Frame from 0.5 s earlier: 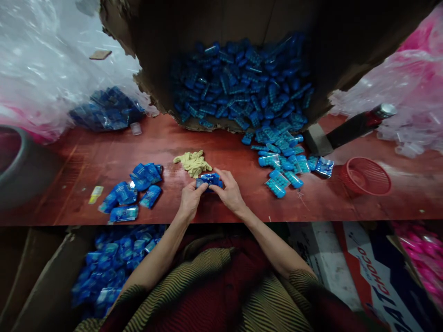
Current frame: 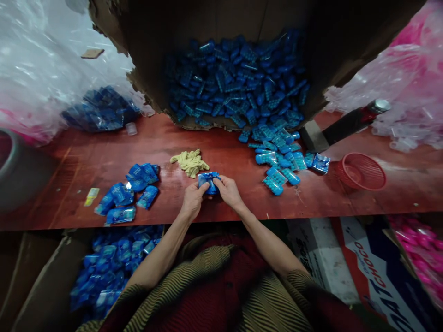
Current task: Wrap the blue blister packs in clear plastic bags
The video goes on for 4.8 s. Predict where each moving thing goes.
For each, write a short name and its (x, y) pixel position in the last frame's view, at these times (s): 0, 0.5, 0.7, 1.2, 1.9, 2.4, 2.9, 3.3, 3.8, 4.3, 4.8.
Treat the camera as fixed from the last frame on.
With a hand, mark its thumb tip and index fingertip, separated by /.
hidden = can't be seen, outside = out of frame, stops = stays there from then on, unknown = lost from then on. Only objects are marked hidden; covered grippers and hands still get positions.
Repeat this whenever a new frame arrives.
blue blister pack: (273, 185) (273, 185) (273, 185) (273, 185) (273, 185) (273, 185) (273, 185) (273, 185) (255, 188) (244, 187) (237, 195)
left hand: (211, 183)/(210, 185) (207, 188)/(203, 192) (206, 190)/(201, 194) (208, 182)/(204, 185) (212, 183)/(209, 186) (216, 183)/(213, 186) (220, 188)/(216, 191) (220, 192)/(215, 193) (212, 188)/(212, 195) (206, 187)/(209, 196) (208, 187)/(213, 197)
right hand: (214, 178)/(215, 187) (209, 180)/(211, 189) (213, 176)/(213, 185) (220, 182)/(217, 177) (217, 180)/(213, 181) (217, 180)/(218, 186) (256, 163)/(255, 165) (266, 162)/(270, 155) (252, 191)/(253, 188) (238, 191)/(239, 184) (230, 201)/(229, 191)

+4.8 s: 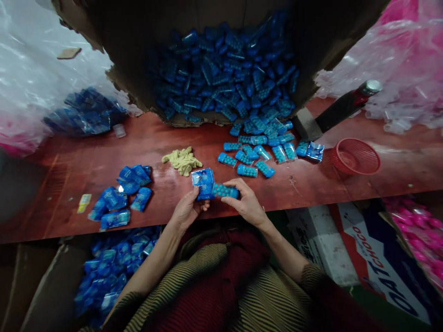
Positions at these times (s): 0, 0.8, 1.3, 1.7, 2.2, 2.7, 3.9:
blue blister pack: (226, 191) (218, 194) (213, 196) (213, 197) (217, 197) stops
left hand: (201, 184)/(207, 194) (209, 184)/(208, 187) (207, 187)/(209, 185) (211, 191)/(215, 187) (215, 194)/(221, 189) (217, 194)/(222, 189) (219, 198)/(224, 193)
right hand: (223, 197)/(222, 187) (214, 199)/(212, 190) (215, 203)/(215, 186) (213, 210)/(217, 182) stops

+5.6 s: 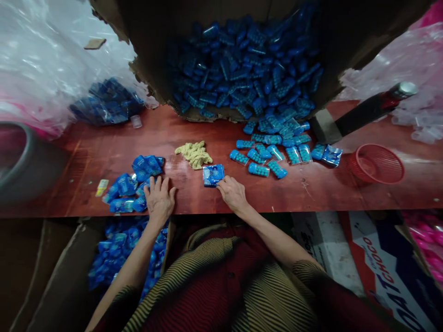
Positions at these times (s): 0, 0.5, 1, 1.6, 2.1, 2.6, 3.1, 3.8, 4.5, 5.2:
blue blister pack: (239, 158) (239, 158) (239, 158) (239, 158) (239, 158) (239, 158) (237, 158) (231, 175) (227, 181) (219, 188)
left hand: (174, 189)/(167, 178) (213, 181)/(212, 180) (217, 180)/(214, 183) (220, 175)/(217, 179) (220, 174)/(217, 179) (215, 176)/(215, 182) (209, 180)/(213, 186) (207, 179)/(213, 185) (206, 177)/(210, 182) (212, 178)/(213, 180)
right hand: (217, 186)/(218, 188) (214, 187)/(214, 178) (218, 180)/(218, 185) (219, 177)/(220, 183) (219, 176)/(221, 184) (223, 170)/(222, 181) (232, 159)/(231, 153) (234, 174)/(233, 161) (231, 188)/(235, 174) (224, 191)/(223, 183)

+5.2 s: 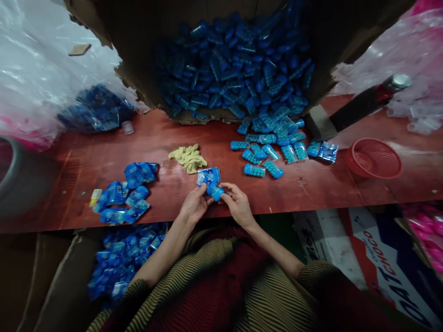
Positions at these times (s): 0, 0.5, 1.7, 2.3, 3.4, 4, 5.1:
blue blister pack: (215, 192) (214, 187) (218, 192) (219, 192) (219, 187) (143, 194) (143, 194)
left hand: (208, 182)/(209, 183) (213, 179)/(212, 180) (218, 189)/(220, 187) (218, 195)/(224, 193) (222, 192)/(227, 191) (160, 179)/(168, 178) (211, 182)/(205, 173)
right hand: (220, 195)/(218, 186) (217, 195)/(218, 184) (215, 207)/(215, 173) (216, 213)/(214, 173) (217, 199)/(217, 179) (191, 164)/(197, 151) (218, 180)/(214, 177)

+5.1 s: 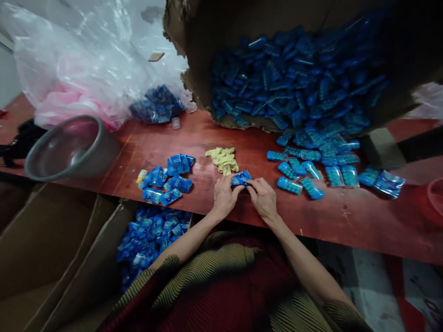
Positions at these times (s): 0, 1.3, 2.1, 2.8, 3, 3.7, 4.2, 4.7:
blue blister pack: (289, 185) (289, 185) (289, 185) (289, 185) (289, 185) (284, 184) (274, 188) (268, 190)
left hand: (241, 186)/(236, 176) (240, 188)/(234, 190) (243, 186)/(239, 186) (249, 184)/(243, 188) (250, 185)/(245, 188) (243, 185)/(240, 195) stops
right hand: (247, 185)/(244, 182) (249, 178)/(249, 190) (251, 184)/(249, 180) (250, 183)/(249, 191) (252, 182)/(252, 193) (277, 188)/(278, 179) (279, 183)/(275, 172) (271, 192)/(276, 180)

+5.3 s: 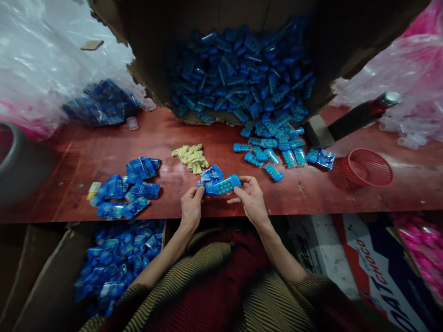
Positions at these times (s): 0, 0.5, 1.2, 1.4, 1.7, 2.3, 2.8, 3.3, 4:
left hand: (204, 186)/(205, 192) (205, 186)/(204, 192) (210, 181)/(209, 182) (212, 179)/(214, 182) (221, 184)/(221, 184) (218, 184)/(217, 187) (221, 186)/(221, 186) (221, 188)/(223, 189) (224, 195)/(232, 193)
right hand: (234, 186)/(239, 179) (230, 188)/(232, 181) (222, 194)/(221, 187) (221, 194)/(222, 194) (222, 191)/(225, 193) (221, 201)/(224, 193) (227, 195)/(226, 182) (221, 202)/(225, 186) (222, 210)/(222, 177)

